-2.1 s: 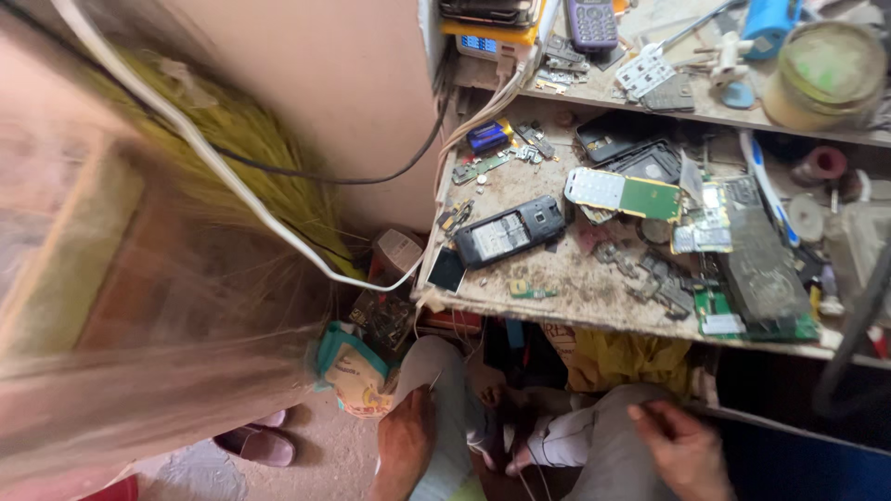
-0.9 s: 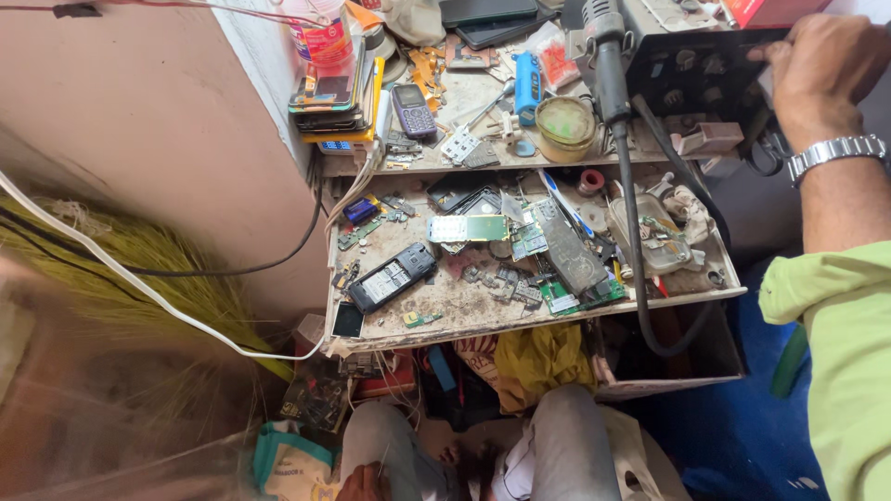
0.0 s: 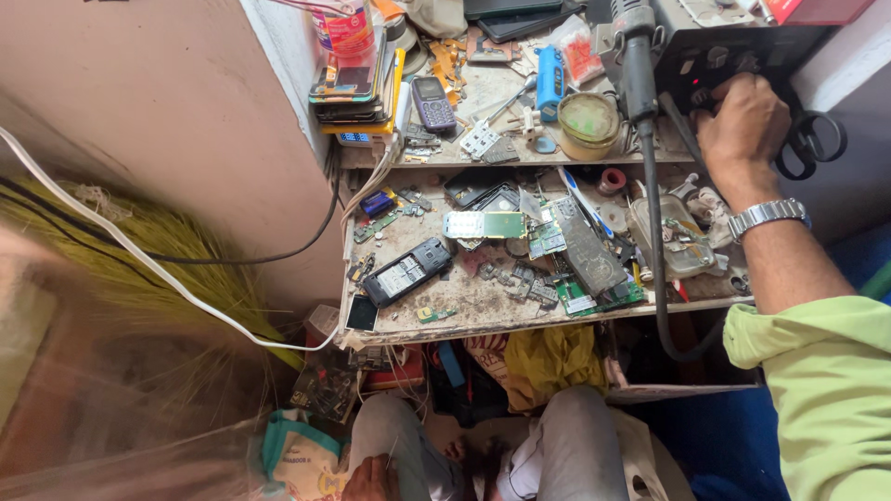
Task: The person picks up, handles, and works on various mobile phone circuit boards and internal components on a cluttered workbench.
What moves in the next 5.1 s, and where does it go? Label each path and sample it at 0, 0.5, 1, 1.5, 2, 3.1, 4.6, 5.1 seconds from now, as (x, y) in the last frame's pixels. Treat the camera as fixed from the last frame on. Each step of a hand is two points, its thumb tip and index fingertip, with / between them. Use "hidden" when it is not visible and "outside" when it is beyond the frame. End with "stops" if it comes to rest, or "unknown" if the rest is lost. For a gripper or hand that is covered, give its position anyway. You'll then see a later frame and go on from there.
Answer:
hot air gun: (636, 50) (636, 50) (611, 187) (585, 331) (618, 346) (550, 221) (540, 218) (539, 222)
metal tweezers: hidden hidden (403, 462) (576, 413) (607, 411) (402, 478) stops
left hand: (391, 468)/(386, 451) (398, 471)/(390, 451) (397, 474)/(395, 463) (609, 428)/(613, 390) (643, 431)/(650, 436) (402, 480)/(393, 467) stops
right hand: (699, 117)/(722, 100) (694, 109)/(720, 94) (656, 138)/(664, 131) (594, 430)/(633, 395) (639, 407)/(656, 382) (469, 235)/(498, 223) (459, 240)/(489, 216) (456, 240)/(487, 219)

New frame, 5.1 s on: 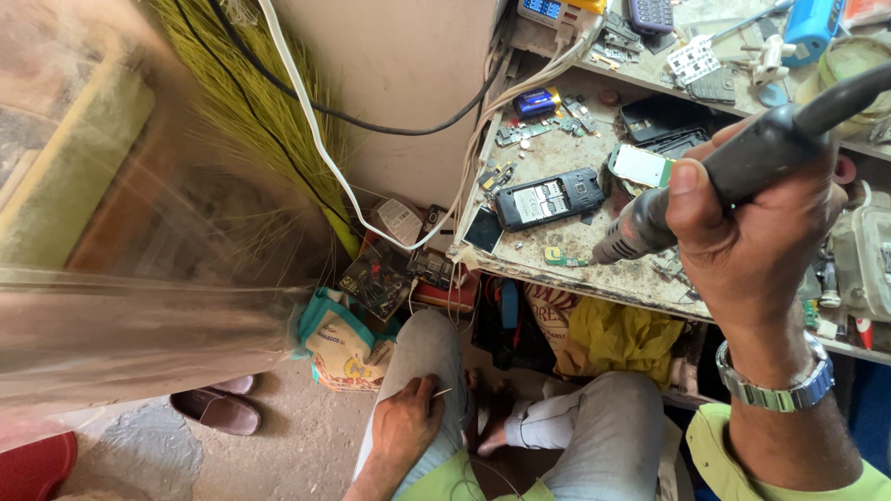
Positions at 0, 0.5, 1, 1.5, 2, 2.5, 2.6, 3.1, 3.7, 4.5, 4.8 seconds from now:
hot air gun: (707, 188) (705, 188) (705, 187) (707, 187) (706, 188) (708, 189) (711, 188) (739, 184) outside outside outside
metal tweezers: (440, 394) (440, 394) (440, 394) (442, 394) (442, 394) (442, 393) (442, 393) (442, 394) (520, 277) (544, 240) (549, 243)
small green circuit board: (564, 259) (564, 259) (564, 259) (564, 259) (564, 259) (564, 259) (564, 259) (564, 259) (564, 259) (584, 260) (587, 258)
left hand: (439, 397)/(432, 378) (440, 397)/(433, 376) (440, 396)/(433, 377) (441, 396)/(435, 378) (442, 395)/(434, 377) (441, 395)/(435, 376) (441, 396)/(435, 377) (441, 398)/(435, 379) (536, 278)/(552, 274) (566, 247)/(563, 240) (569, 248)/(568, 241)
right hand: (679, 172)/(732, 158) (675, 178)/(725, 168) (675, 175)/(724, 164) (677, 178)/(723, 172) (676, 180)/(720, 172) (678, 179)/(721, 174) (679, 176)/(722, 171) (724, 169)/(749, 165) outside outside outside

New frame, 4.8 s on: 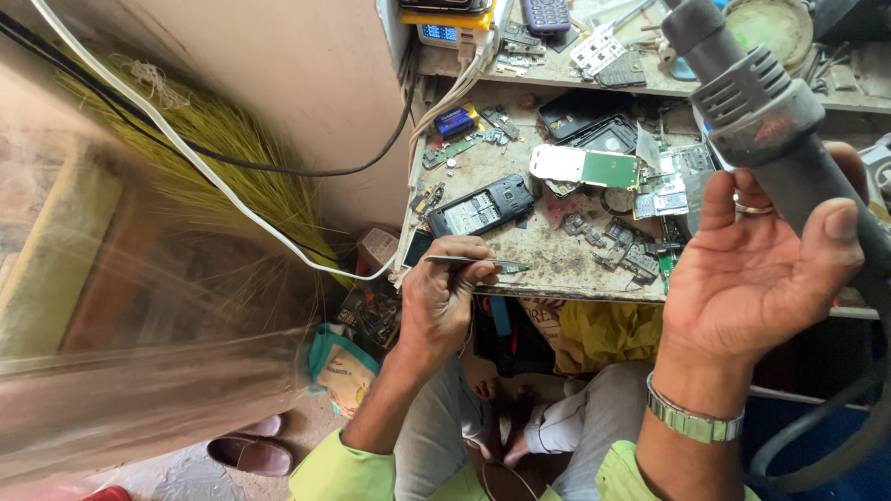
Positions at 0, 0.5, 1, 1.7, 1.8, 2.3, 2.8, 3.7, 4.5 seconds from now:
hot air gun: (775, 139) (787, 132) (790, 133) (797, 134) (798, 134) (798, 136) (805, 136) (812, 137) (814, 142)
right hand: (830, 232)/(813, 168) (839, 231)/(826, 167) (835, 233)/(826, 173) (847, 232)/(827, 171) (850, 234)/(824, 171) (849, 235)/(829, 177) (858, 238)/(837, 179) (862, 238)/(840, 182) (867, 242)/(845, 186)

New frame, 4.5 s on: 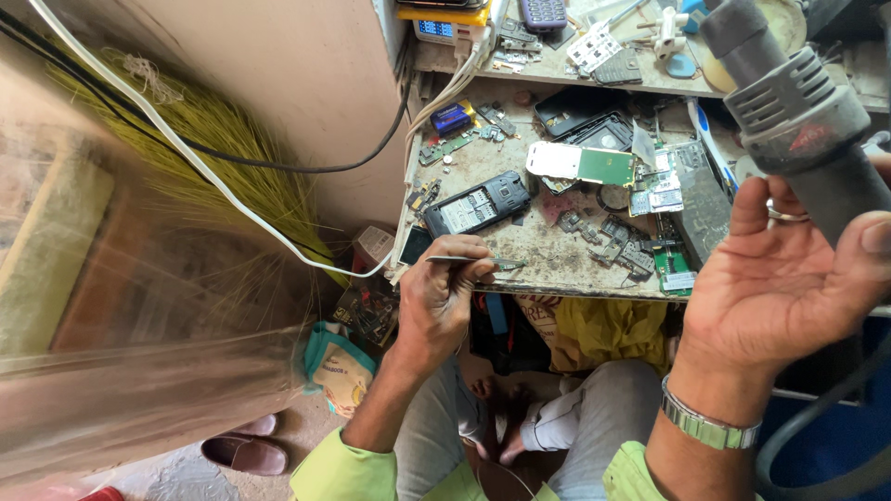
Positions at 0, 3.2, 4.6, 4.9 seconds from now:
hot air gun: (813, 142) (830, 33) stops
metal tweezers: (466, 259) (455, 401) (645, 352) (618, 331)
small green circuit board: (507, 264) (501, 266) (523, 266) (528, 284)
left hand: (485, 261)/(483, 253) (460, 403)/(457, 387) (510, 281)/(498, 285) (517, 292)/(512, 302)
right hand: (863, 243)/(841, 187) (856, 136)/(854, 105) (591, 343)/(592, 317) (573, 309)/(575, 284)

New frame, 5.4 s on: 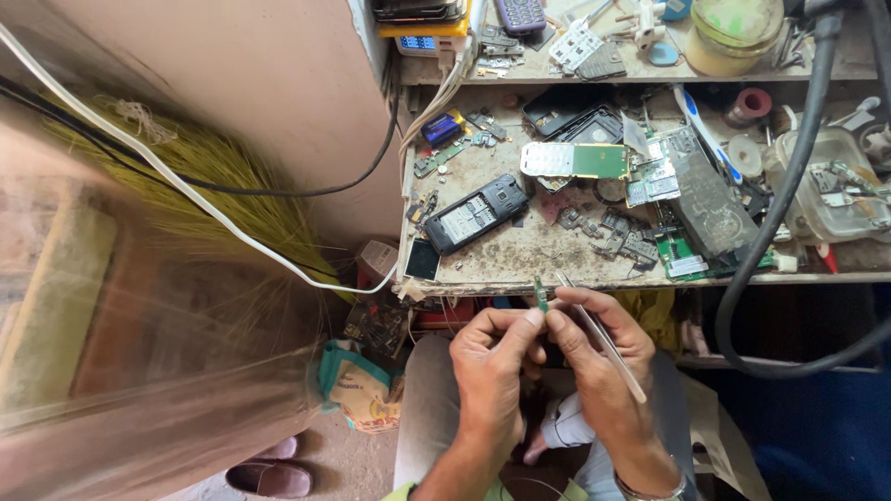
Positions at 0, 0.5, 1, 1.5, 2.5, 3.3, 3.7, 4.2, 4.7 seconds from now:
metal tweezers: (603, 338) (609, 339) (613, 337) (620, 332) (605, 346) (609, 347) stops
small green circuit board: (540, 296) (543, 301) (548, 300) (540, 310) stops
left hand: (532, 316)/(532, 326) (537, 322)/(539, 334) (547, 325)/(546, 331) (522, 324)/(516, 326) (508, 315)/(510, 308) (509, 318)/(512, 306) stops
right hand: (558, 323)/(561, 295) (564, 321)/(565, 296) (569, 321)/(571, 294) (572, 324)/(581, 288) (555, 335)/(565, 308) (555, 334)/(565, 310) stops

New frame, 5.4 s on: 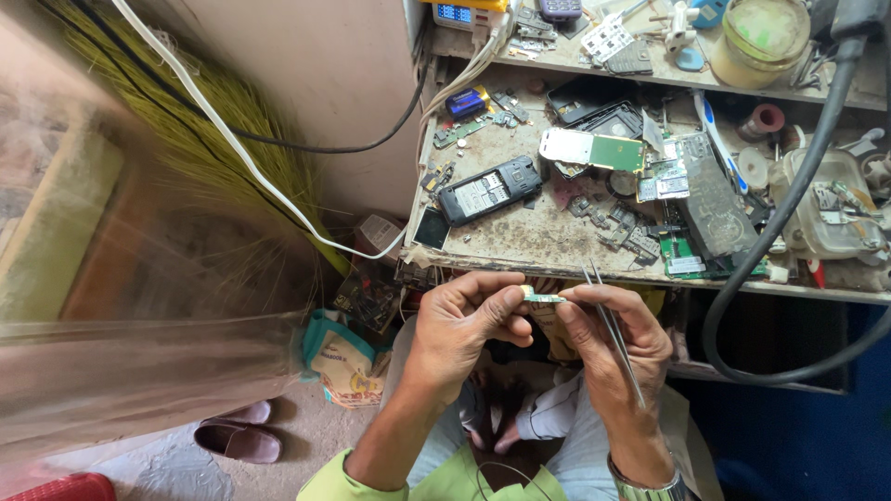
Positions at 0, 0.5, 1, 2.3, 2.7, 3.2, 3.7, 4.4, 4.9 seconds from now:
metal tweezers: (614, 334) (613, 337) (614, 339) (609, 333) (622, 332) (640, 323) (626, 312) (617, 309) (615, 309)
small green circuit board: (542, 296) (543, 300) (545, 302) (541, 298) (540, 284) (534, 269) stops
left hand: (514, 293)/(523, 281) (517, 294)/(527, 280) (519, 294)/(529, 282) (512, 294)/(520, 282) (514, 289)/(520, 271) (518, 273)/(515, 255) (519, 276)/(518, 260) stops
right hand: (565, 312)/(578, 293) (564, 317)/(580, 297) (565, 320)/(580, 299) (561, 313)/(573, 295) (577, 304)/(589, 281) (606, 284)/(609, 257) (582, 288)/(590, 275) (568, 284)/(575, 272) (568, 285)/(574, 272)

